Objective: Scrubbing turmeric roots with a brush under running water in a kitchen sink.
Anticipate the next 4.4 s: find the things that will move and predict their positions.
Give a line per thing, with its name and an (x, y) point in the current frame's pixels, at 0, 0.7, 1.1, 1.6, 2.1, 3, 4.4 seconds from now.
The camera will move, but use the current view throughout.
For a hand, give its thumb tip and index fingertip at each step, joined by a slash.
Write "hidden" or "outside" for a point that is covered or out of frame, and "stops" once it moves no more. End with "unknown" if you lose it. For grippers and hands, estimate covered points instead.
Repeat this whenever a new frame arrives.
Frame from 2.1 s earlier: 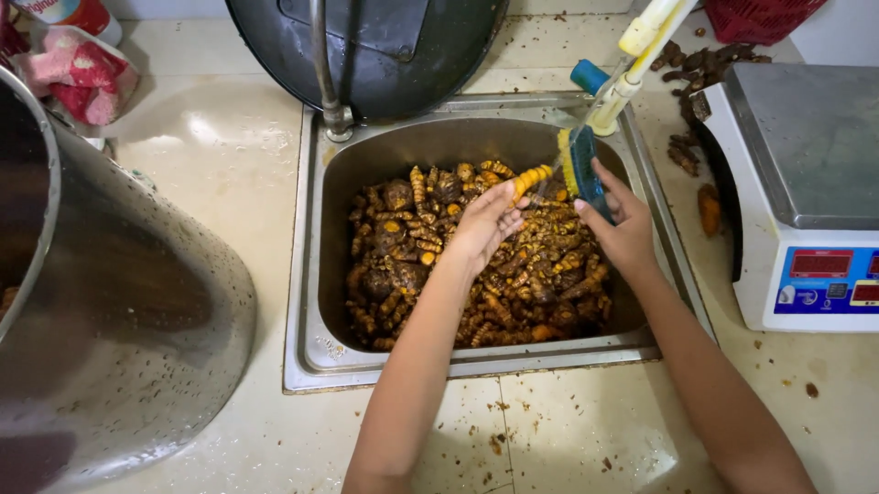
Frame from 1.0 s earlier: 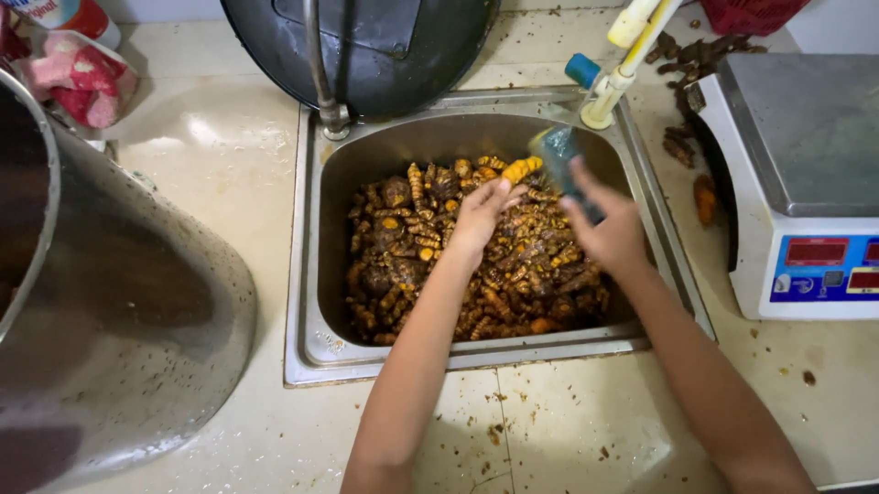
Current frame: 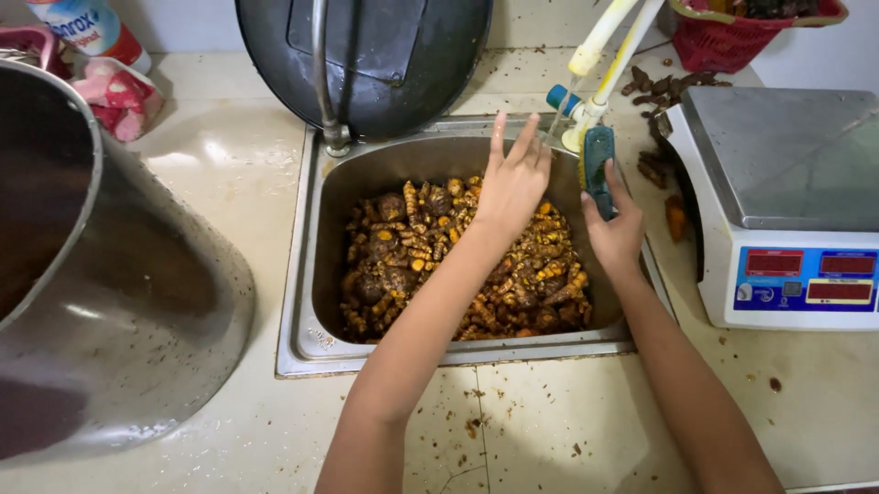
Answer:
teal scrub brush with yellow bristles: (597, 167) (594, 169) (589, 169) (580, 169) (551, 189) (535, 202) (529, 211)
left hand: (542, 172)/(547, 151) (545, 193)/(535, 189) (455, 257)/(460, 252) unknown
right hand: (587, 194)/(612, 160) (586, 198)/(610, 164) (583, 196)/(606, 163) (573, 199)/(594, 164) (549, 221)/(556, 184) (543, 239)/(540, 206) (539, 245)/(534, 216)

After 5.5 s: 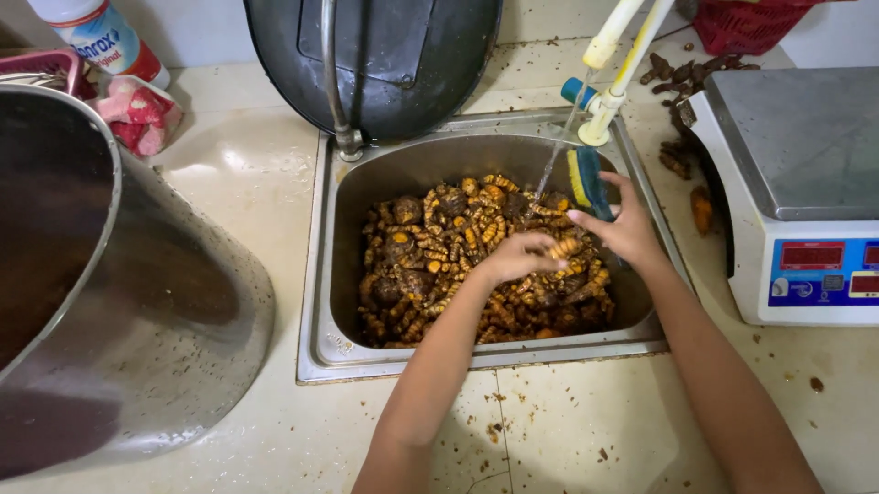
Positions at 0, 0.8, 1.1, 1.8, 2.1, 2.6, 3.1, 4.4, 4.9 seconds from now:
teal scrub brush with yellow bristles: (588, 182) (581, 197) (576, 203) (554, 230) (560, 222) (548, 225) (542, 211) (554, 215) (552, 193)
ridged orange-brown turmeric root: (563, 248) (526, 220) (526, 227) (525, 219) (527, 215) (530, 206) (524, 190) (519, 217) (511, 199)
left hand: (568, 269)/(561, 249) (531, 218)/(529, 232) (531, 228)/(526, 226) (520, 231)/(521, 223) (520, 229)/(520, 221) (525, 217)/(525, 208) (532, 202)/(527, 190) (514, 222)/(514, 218) (510, 204)/(505, 199)
right hand: (571, 215)/(595, 175) (586, 220)/(591, 186) (565, 225)/(576, 193) (547, 246)/(536, 216) (557, 238)/(547, 208) (549, 237)/(538, 205) (541, 224)/(561, 166) (557, 225)/(535, 203) (544, 202)/(563, 174)

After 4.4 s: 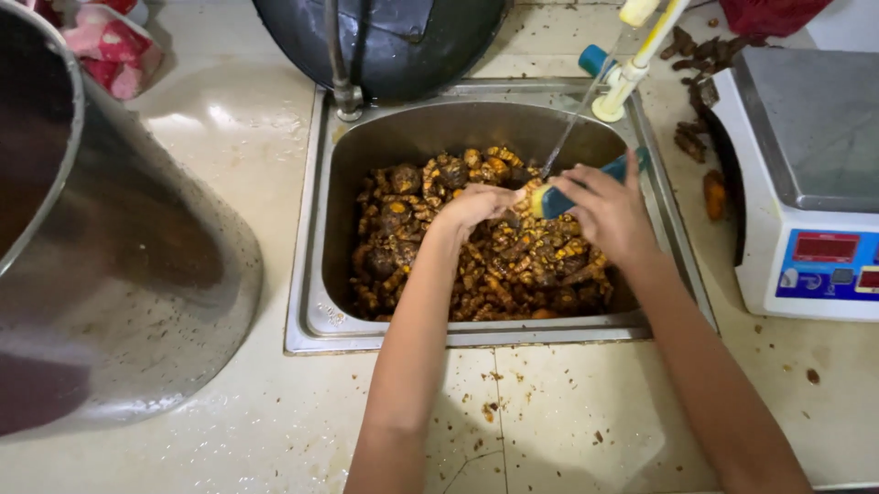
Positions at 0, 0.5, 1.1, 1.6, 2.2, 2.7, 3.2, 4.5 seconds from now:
teal scrub brush with yellow bristles: (566, 193) (565, 170) (556, 184) (551, 185) (529, 210) (547, 185) (563, 183) (547, 168)
ridged orange-brown turmeric root: (526, 193) (518, 174) (520, 189) hidden hidden (519, 180) (528, 179) hidden
left hand: (521, 199)/(520, 195) (517, 179)/(511, 174) (523, 182)/(520, 183) (517, 192)/(516, 188) (514, 189)/(515, 184) (516, 187)/(514, 181) (525, 177)/(522, 173) (521, 177)/(519, 169)
right hand: (567, 205)/(547, 179) (557, 179)/(579, 150) (541, 207)/(554, 164) (554, 206)/(539, 182) (544, 220)/(512, 192) (561, 203)/(542, 175) (563, 197)/(552, 171) (534, 194)/(546, 150)

